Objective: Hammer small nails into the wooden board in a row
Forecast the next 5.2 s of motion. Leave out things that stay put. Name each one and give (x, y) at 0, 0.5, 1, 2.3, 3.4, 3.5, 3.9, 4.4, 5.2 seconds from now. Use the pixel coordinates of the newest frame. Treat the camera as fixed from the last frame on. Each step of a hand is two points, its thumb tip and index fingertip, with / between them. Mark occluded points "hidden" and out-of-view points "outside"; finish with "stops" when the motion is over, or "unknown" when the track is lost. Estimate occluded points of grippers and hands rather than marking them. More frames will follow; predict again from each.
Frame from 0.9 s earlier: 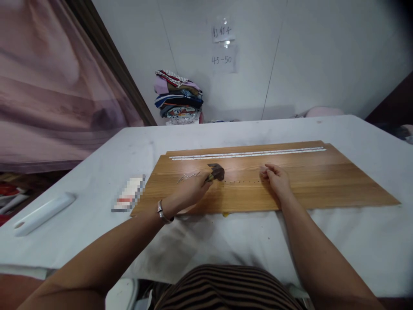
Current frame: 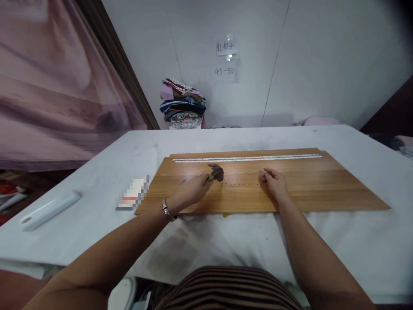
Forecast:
claw hammer with yellow and black handle: (210, 178) (213, 178) (208, 176) (248, 188) (256, 172) (258, 181) (253, 194) (244, 187) (235, 188)
left hand: (211, 182)/(210, 187) (213, 182)/(210, 188) (215, 159)/(216, 162) (187, 249)/(196, 236) unknown
right hand: (264, 173)/(261, 170) (264, 173)/(262, 170) (241, 180)/(238, 174) (242, 197)/(245, 190) (248, 178)/(250, 179) (248, 188)/(253, 191) (245, 203)/(253, 206) (239, 195)/(237, 180) (230, 194)/(229, 181)

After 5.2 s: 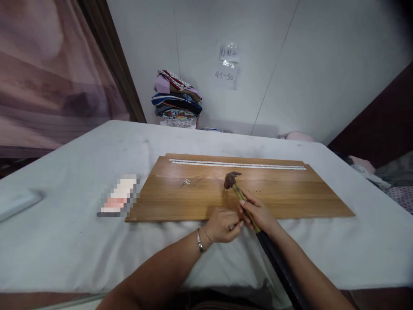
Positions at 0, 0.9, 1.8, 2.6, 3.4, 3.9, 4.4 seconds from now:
left hand: (241, 218)/(235, 225) (200, 174)/(203, 187) (212, 191)/(212, 193) stops

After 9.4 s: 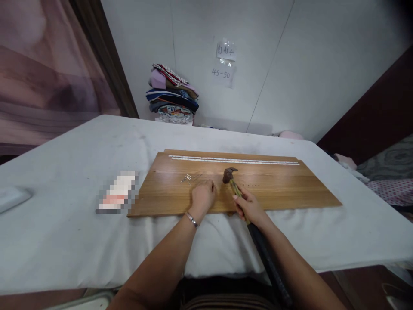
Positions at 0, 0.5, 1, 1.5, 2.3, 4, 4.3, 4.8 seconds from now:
claw hammer with yellow and black handle: (235, 189) (234, 189) (236, 187) (234, 189) (234, 189) (230, 186) (219, 180) (208, 179)
left hand: (212, 187)/(212, 189) (212, 187)/(212, 189) (212, 187)/(212, 189) (212, 187)/(212, 189) (212, 187)/(212, 189) (228, 183)/(229, 189) (224, 175)/(225, 179) (215, 173)/(214, 180)
right hand: (231, 195)/(229, 184) (230, 196)/(227, 186) (232, 195)/(229, 184) (230, 196)/(228, 185) (230, 196)/(228, 185) (225, 194)/(224, 179) (212, 191)/(215, 171) unknown

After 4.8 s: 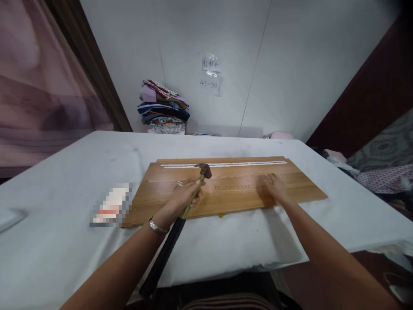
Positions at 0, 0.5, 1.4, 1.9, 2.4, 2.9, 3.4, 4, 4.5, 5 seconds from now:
claw hammer with yellow and black handle: (198, 184) (203, 187) (210, 186) stops
left hand: (204, 179)/(205, 184) (209, 180)/(207, 187) (214, 183)/(211, 191) (214, 181)/(211, 188) unknown

